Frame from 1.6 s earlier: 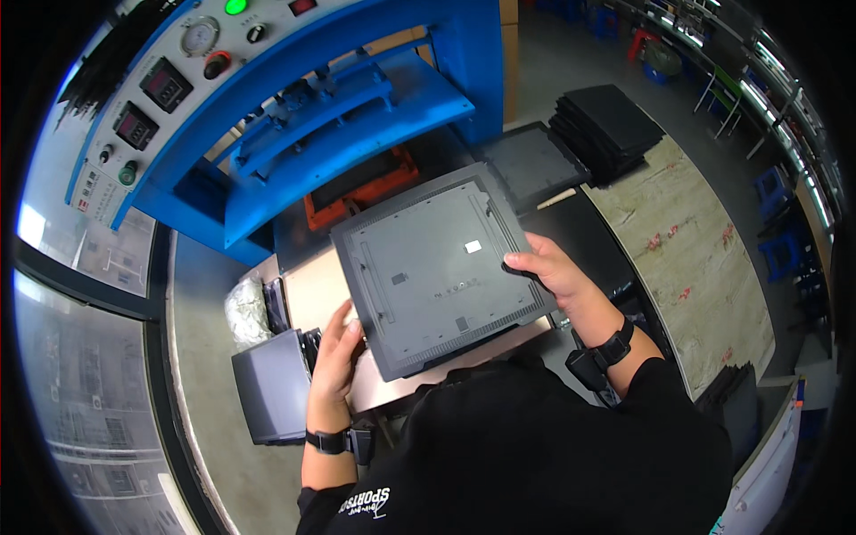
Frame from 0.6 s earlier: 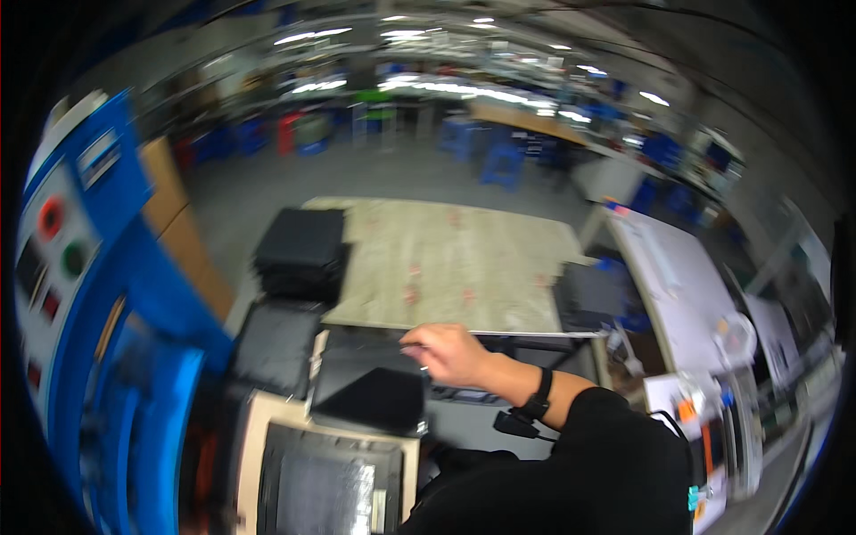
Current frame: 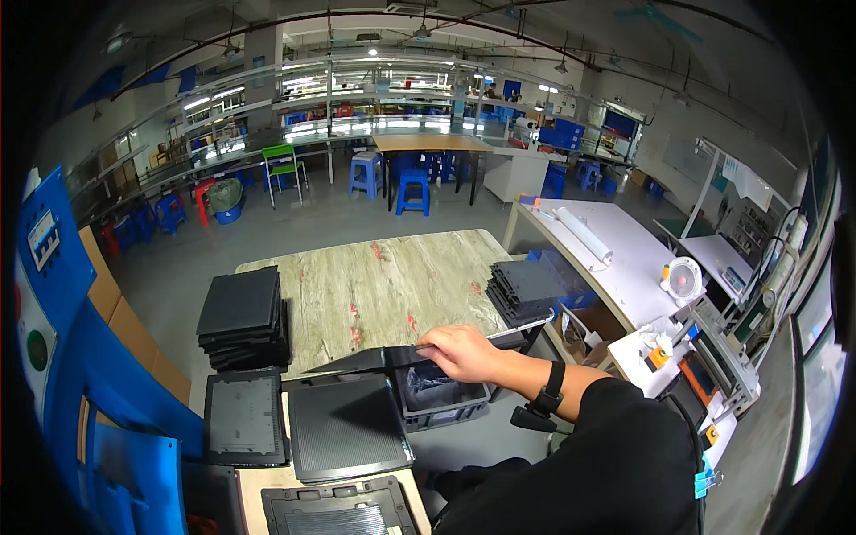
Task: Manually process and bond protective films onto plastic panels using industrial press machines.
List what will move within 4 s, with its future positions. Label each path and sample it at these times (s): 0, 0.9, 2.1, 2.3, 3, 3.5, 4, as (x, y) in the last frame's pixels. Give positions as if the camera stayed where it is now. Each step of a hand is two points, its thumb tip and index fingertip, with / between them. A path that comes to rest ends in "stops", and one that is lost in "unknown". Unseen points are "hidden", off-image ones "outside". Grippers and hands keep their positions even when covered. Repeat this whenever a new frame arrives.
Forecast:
dark gray plastic panel: (374, 360) outside outside outside hidden hidden hidden
dark gray plastic panel: hidden hidden hidden hidden outside outside (507, 426)
right hand: (426, 353)/(427, 347) (254, 521)/outside outside outside (74, 395)/(41, 335) (411, 516)/outside (559, 402)/(553, 391)

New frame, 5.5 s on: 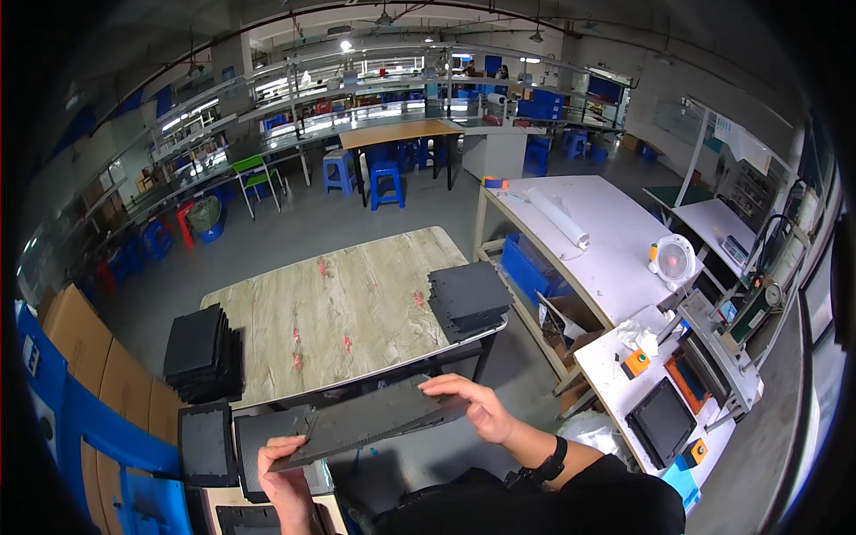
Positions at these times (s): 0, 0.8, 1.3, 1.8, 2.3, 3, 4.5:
dark gray plastic panel: (368, 420) (335, 394) (363, 367) (382, 332) (400, 326) (399, 325) (393, 350)
left hand: (267, 472)/(291, 451) (243, 477)/(272, 433) (283, 435)/(290, 416) (358, 377)/(319, 344) (301, 393)/(315, 369) (283, 401)/(319, 376) (288, 408)/(321, 388)
right hand: (480, 406)/(429, 392) (464, 345)/(407, 347) (433, 353)/(419, 325) (423, 345)/(410, 325) (482, 333)/(456, 315) (507, 316)/(457, 313) (486, 318)/(456, 318)

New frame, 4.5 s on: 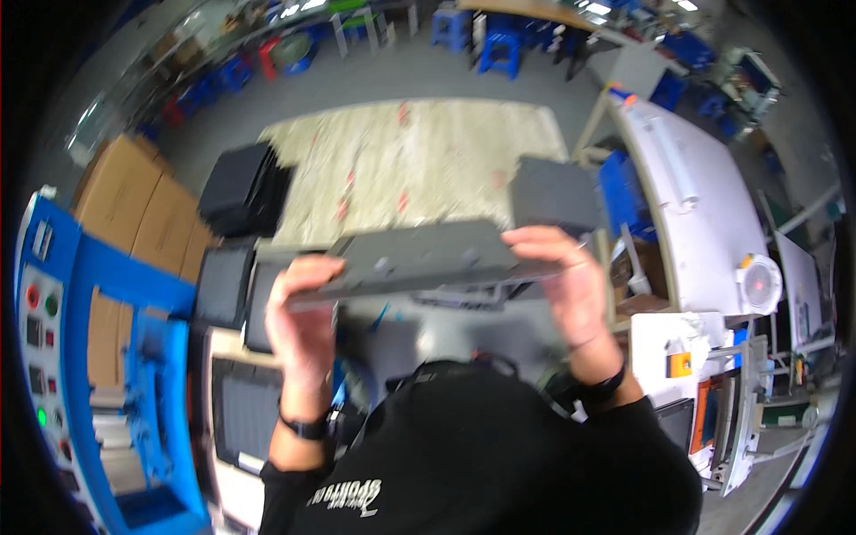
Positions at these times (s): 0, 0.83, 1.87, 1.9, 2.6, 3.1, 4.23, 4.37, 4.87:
dark gray plastic panel: (421, 258) (427, 231) (432, 273) (426, 270) (409, 292) (433, 246) (398, 253) (356, 239) (430, 203)
left hand: (264, 306)/(318, 280) (288, 274)/(269, 235) (266, 343)/(318, 281) (264, 343)/(316, 280) (396, 306)/(382, 283) (282, 283)/(256, 246) (300, 324)/(322, 285) (374, 293)/(354, 274) (304, 268)/(263, 233)
right hand: (563, 259)/(524, 239) (538, 247)/(522, 231) (628, 298)/(561, 254) (625, 294)/(557, 251) (447, 327)/(441, 265) (558, 255)/(531, 244) (549, 240)/(530, 221) (496, 266)/(492, 224) (505, 247)/(498, 218)

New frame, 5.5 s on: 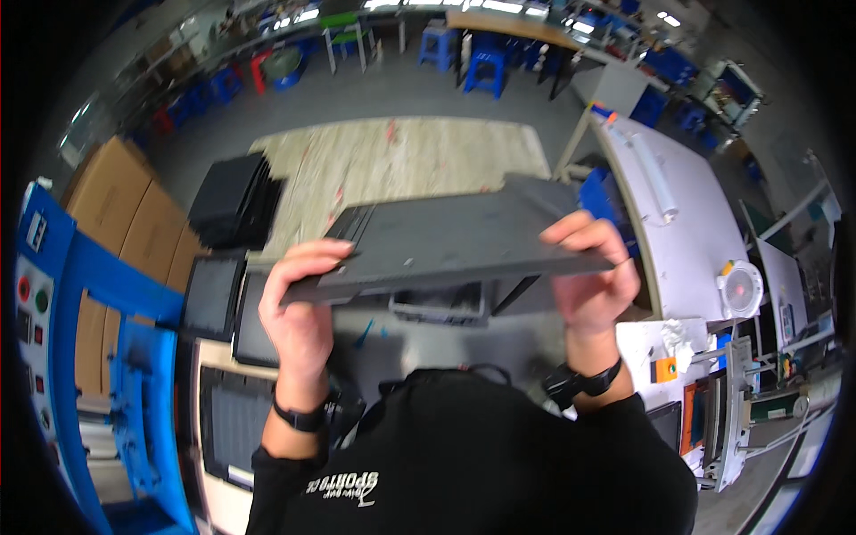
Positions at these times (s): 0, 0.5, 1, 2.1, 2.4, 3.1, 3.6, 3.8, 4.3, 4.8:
dark gray plastic panel: (448, 243) (417, 257) (468, 262) (275, 230) (256, 221) (210, 169) (220, 195) stops
left hand: (289, 311)/(325, 257) (302, 337)/(325, 284) (400, 321)/(399, 298) (260, 299)/(267, 290) (253, 305)/(261, 296) (230, 376)/(237, 370) (241, 393)/(247, 387) (240, 392)/(246, 386) (264, 385)/(265, 389) (253, 459)/(247, 459)
right hand: (627, 270)/(564, 245) (611, 259)/(551, 247) (572, 219)/(533, 207) (359, 232)/(357, 235) (319, 191)/(312, 205) (221, 188)/(205, 181) (240, 222)/(222, 216) (237, 233)/(224, 218) (318, 310)/(288, 289) (319, 307)/(314, 274)

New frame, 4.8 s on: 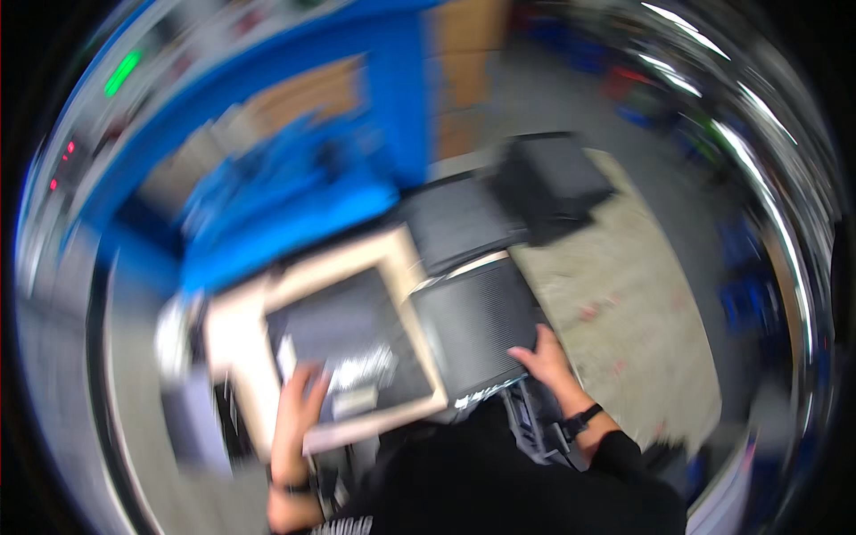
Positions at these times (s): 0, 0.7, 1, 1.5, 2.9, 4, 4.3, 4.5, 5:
dark gray plastic panel: (195, 421) hidden hidden hidden (480, 299) (354, 205) (328, 296) (336, 329) (345, 337)
left hand: (326, 379)/(319, 366) (393, 377)/(399, 365) (398, 380)/(402, 365) (393, 386)/(397, 372) (457, 342)/(464, 325) (263, 334)/(269, 306) (278, 375)/(296, 349) (298, 392)/(306, 360) (331, 413)/(330, 377)
right hand: (514, 351)/(540, 323) (433, 396)/(456, 353) (438, 392)/(458, 351) (441, 391)/(455, 356) (474, 389)/(503, 356) (598, 370)/(620, 318) (382, 345)/(341, 320) (372, 358)/(339, 343) (377, 401)/(357, 369)

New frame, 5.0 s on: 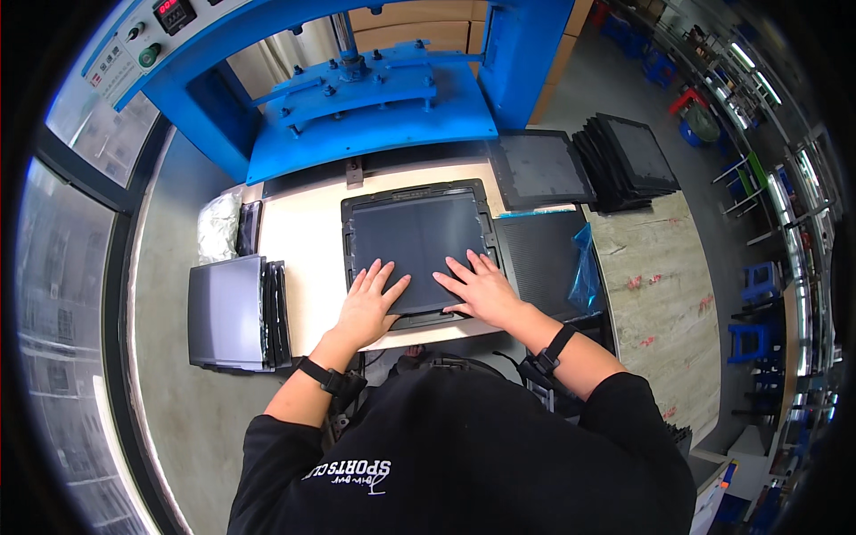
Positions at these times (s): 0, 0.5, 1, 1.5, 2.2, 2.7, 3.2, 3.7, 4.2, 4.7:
dark gray plastic panel: (417, 250) (415, 252) (417, 260) (414, 254) (312, 182) (254, 262) (354, 196) (496, 192) (605, 129) (547, 162)
left hand: (396, 316)/(408, 277) (416, 305)/(412, 261) (424, 270)/(412, 227) (407, 291)/(410, 277) (328, 298)/(339, 229) (242, 299)/(257, 285) (309, 250)/(324, 227) (406, 222)/(418, 205) (382, 251)/(393, 255) (317, 315)/(326, 316)
right hand: (449, 310)/(438, 274) (440, 296)/(432, 258) (425, 255)/(424, 215) (418, 221)/(425, 195) (374, 185)/(368, 174) (435, 270)/(431, 244) (408, 295)/(406, 288) (545, 279)/(528, 259) (611, 186)/(618, 163) (557, 187)/(539, 167)

